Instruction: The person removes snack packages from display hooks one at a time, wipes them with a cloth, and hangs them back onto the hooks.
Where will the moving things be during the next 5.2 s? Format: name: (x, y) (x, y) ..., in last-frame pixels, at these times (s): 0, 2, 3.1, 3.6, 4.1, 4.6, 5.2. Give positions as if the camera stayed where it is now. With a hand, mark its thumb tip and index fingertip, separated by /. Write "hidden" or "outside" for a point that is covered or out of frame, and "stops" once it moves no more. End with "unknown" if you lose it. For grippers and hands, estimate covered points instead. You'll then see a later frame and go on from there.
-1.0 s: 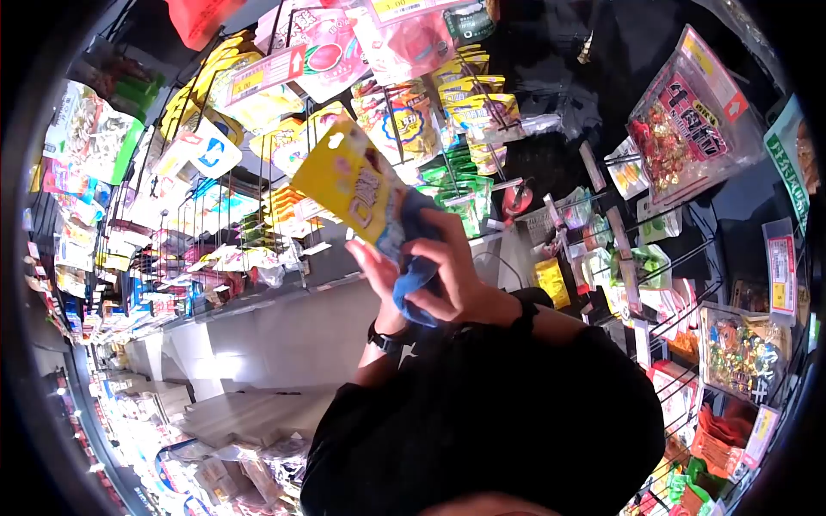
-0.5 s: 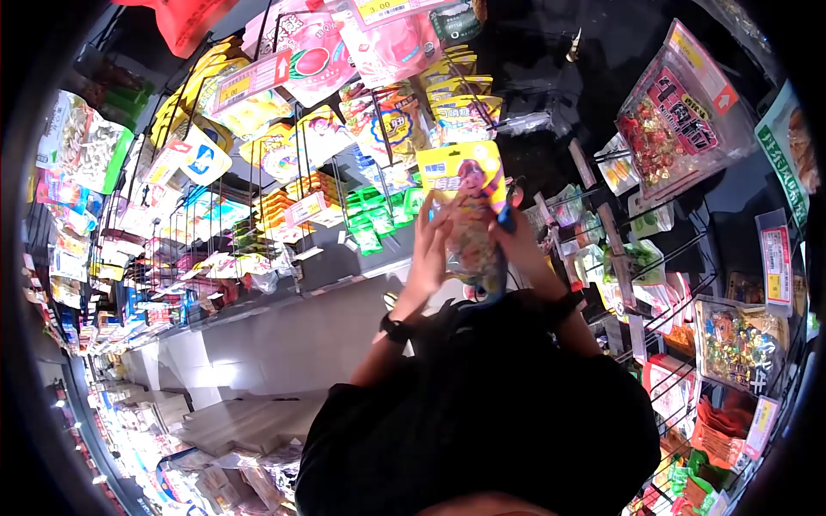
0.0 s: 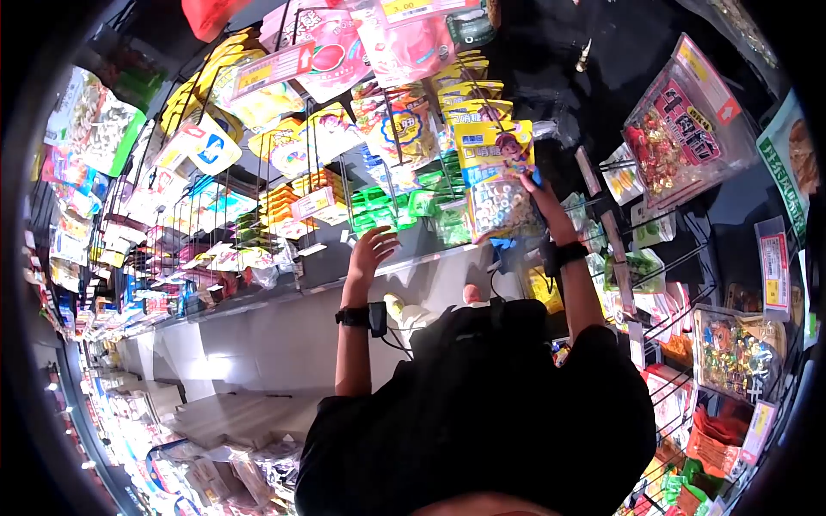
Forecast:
blue cloth: (533, 181) (490, 226) (517, 273) (416, 205) (373, 226) (375, 216) (372, 173)
yellow candy bag with cartoon face: (499, 178) (475, 117) stops
yellow candy bag with cartoon face: (333, 133) (295, 127) (258, 234) (293, 181) (297, 152) (318, 154) (391, 269)
left hand: (368, 232)/(387, 228) (315, 144)/(311, 139) (295, 254)/(302, 250) (317, 224)/(333, 206) (336, 225)/(339, 188) (332, 213)/(383, 187) (345, 227)/(384, 199)
right hand: (522, 176)/(518, 176) (510, 197)/(512, 186) (513, 278)/(514, 264) (438, 229)/(426, 183) (369, 269)/(366, 211) (376, 263)/(368, 214) (359, 206)/(359, 155)

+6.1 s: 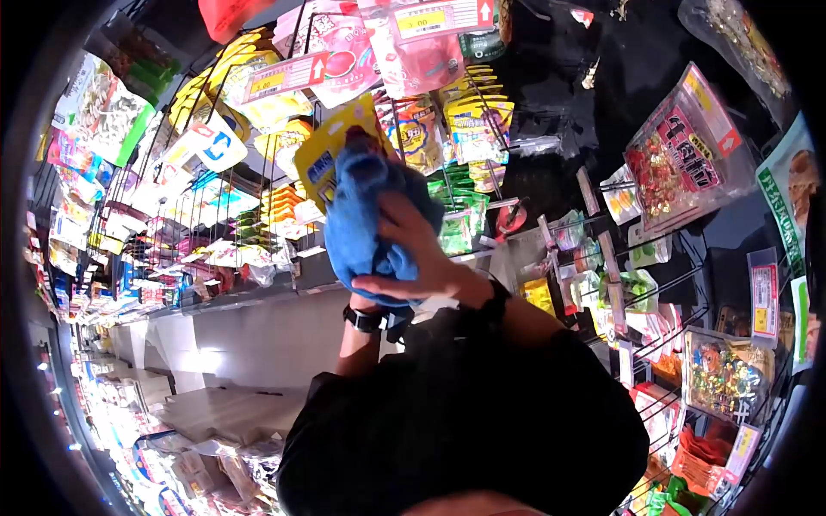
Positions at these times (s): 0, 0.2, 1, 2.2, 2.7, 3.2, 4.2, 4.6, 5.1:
blue cloth: (368, 226) (404, 198) (448, 185) (428, 230) (471, 226) (490, 199) (516, 163) (522, 222) (513, 260)
yellow candy bag with cartoon face: (338, 161) (348, 172) (400, 190) (376, 179) (445, 202) (492, 198) (479, 138) stops
left hand: (334, 237)/(367, 204) (351, 221)/(367, 198) (377, 235)/(400, 206) (372, 206)/(403, 189) (447, 216)/(433, 185) (412, 233)/(428, 235) (384, 201)/(394, 203) (392, 158)/(377, 155) (403, 164)/(403, 169)
right hand: (365, 279)/(369, 221) (371, 238)/(379, 174) (433, 221)/(449, 190) (411, 273)/(422, 218) (438, 255)/(452, 208) (521, 209)/(521, 212) (506, 146)/(505, 143) (529, 223)/(538, 198) (533, 235)/(524, 231)

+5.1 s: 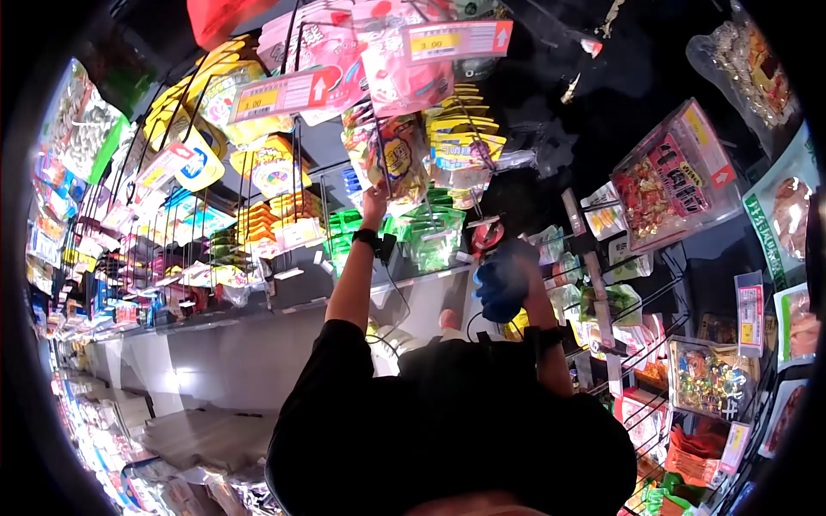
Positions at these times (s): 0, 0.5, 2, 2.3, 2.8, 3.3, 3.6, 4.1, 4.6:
blue cloth: (503, 284) (487, 273) (408, 263) (419, 234) (418, 234) (416, 247) (413, 278) (463, 262) (461, 247)
colorful snack bag with blue flower logo: (394, 159) (396, 239) (383, 209) (380, 246) (369, 260) (353, 250) (336, 231) (406, 213) (389, 236)
left hand: (384, 185)/(384, 189) (372, 229)/(375, 215) (358, 250)/(391, 228) (369, 253)/(409, 231) (320, 257)/(364, 223) (332, 258)/(370, 228) (300, 252)/(324, 207) (414, 261)/(408, 213) (342, 259)/(358, 237)
right hand: (523, 259)/(513, 254) (504, 250)/(492, 247) (393, 306)/(405, 239) (395, 244)/(409, 190) (408, 283)/(407, 235) (402, 292)/(404, 254) (384, 330)/(396, 248) (451, 266)/(437, 244) (431, 250)/(432, 227)

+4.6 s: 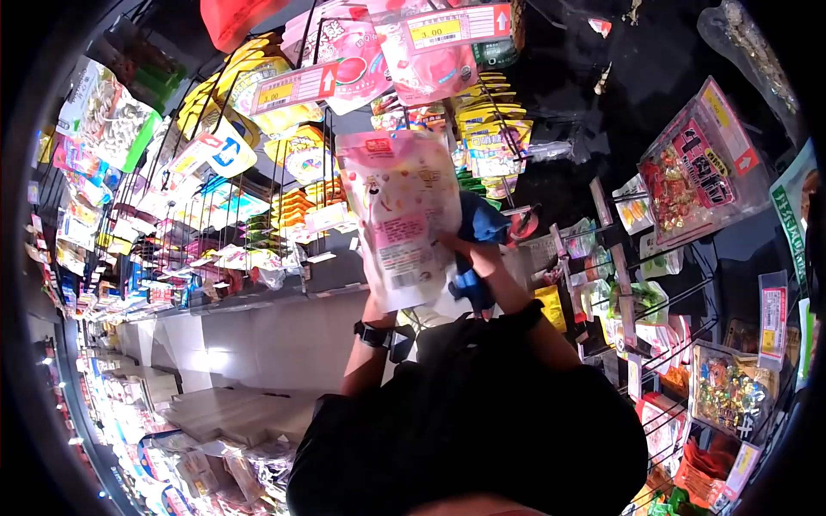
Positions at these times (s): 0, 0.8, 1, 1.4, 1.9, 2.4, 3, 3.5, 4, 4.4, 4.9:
blue cloth: (480, 232) (385, 263) (358, 242) (367, 259) (388, 265) (428, 257) (495, 237) (415, 238) (396, 229) (388, 218) (388, 215)
colorful snack bag with blue flower logo: (401, 217) (342, 236) (353, 256) (355, 243) (345, 240) (359, 225) (449, 264) (385, 267) (370, 258) (364, 247) (361, 242)
left hand: (363, 240)/(381, 220) (344, 270)/(370, 249) (341, 298)/(364, 279) (349, 296)/(374, 277) (354, 275)/(379, 255) (367, 246)/(375, 226) (416, 257)/(415, 245) (339, 245)/(345, 250) (320, 228)/(320, 222) (313, 211)/(315, 210) (315, 204)/(313, 202)
right hand: (448, 234)/(453, 212) (375, 292)/(369, 260) (353, 293)/(339, 250) (357, 301)/(343, 264) (378, 297)/(374, 268) (416, 297)/(415, 262) (471, 252)/(463, 248) (390, 254)/(389, 244) (375, 242)/(370, 238) (372, 229)/(367, 229) (369, 223)/(363, 222)

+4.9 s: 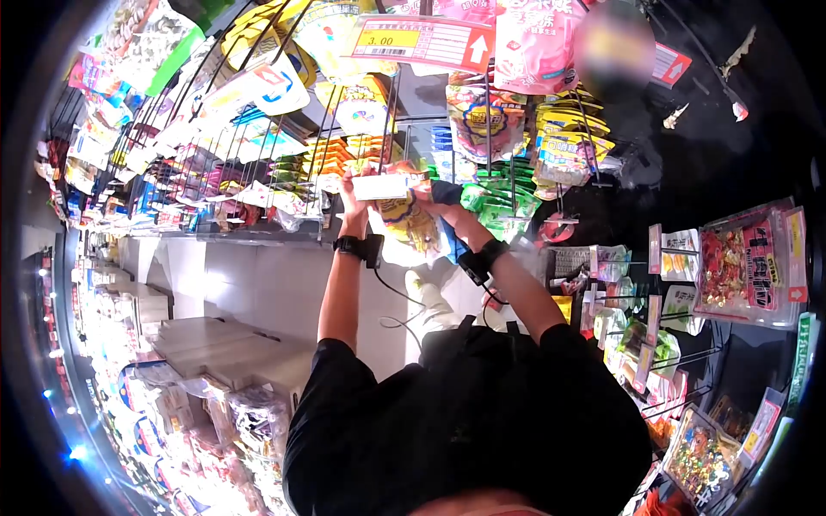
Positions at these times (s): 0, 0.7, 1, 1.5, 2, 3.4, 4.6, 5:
blue cloth: (445, 197) (449, 199) (445, 197) (452, 183) (512, 198) (556, 276) (548, 274) (400, 346)
colorful snack bag with blue flower logo: (404, 215) (410, 219) (407, 216) (409, 175) (411, 109) stops
colorful snack bag with blue flower logo: (487, 121) (487, 121) (487, 121) (487, 121) (487, 121) (490, 217) (479, 346) (370, 346)
left hand: (367, 167)/(365, 163) (364, 178)/(367, 179) (363, 167)/(366, 174) (372, 136)/(367, 138) (380, 175)/(382, 174) (479, 218)/(472, 220) (476, 328)/(489, 276) (348, 351)/(365, 323)
right hand: (424, 202)/(416, 198) (424, 206)/(422, 195) (421, 203)/(417, 190) (425, 180)/(431, 176) (506, 181)/(508, 184) (591, 263)/(577, 249) (507, 311)/(511, 291) (390, 380)/(391, 364)

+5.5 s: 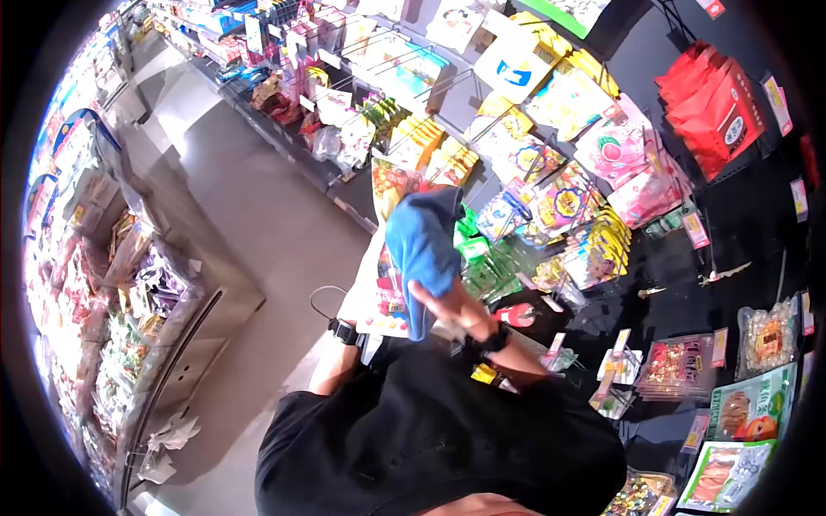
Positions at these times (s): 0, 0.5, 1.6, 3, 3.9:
blue cloth: (423, 245) (426, 250) (472, 231) (518, 262) (445, 265)
colorful snack bag with blue flower logo: (391, 252) (389, 253) hidden (467, 250) (427, 219)
right hand: (407, 287)/(404, 261) (405, 285)/(410, 259) (449, 260)/(444, 258) (497, 268)/(482, 256) (429, 301)/(437, 264)

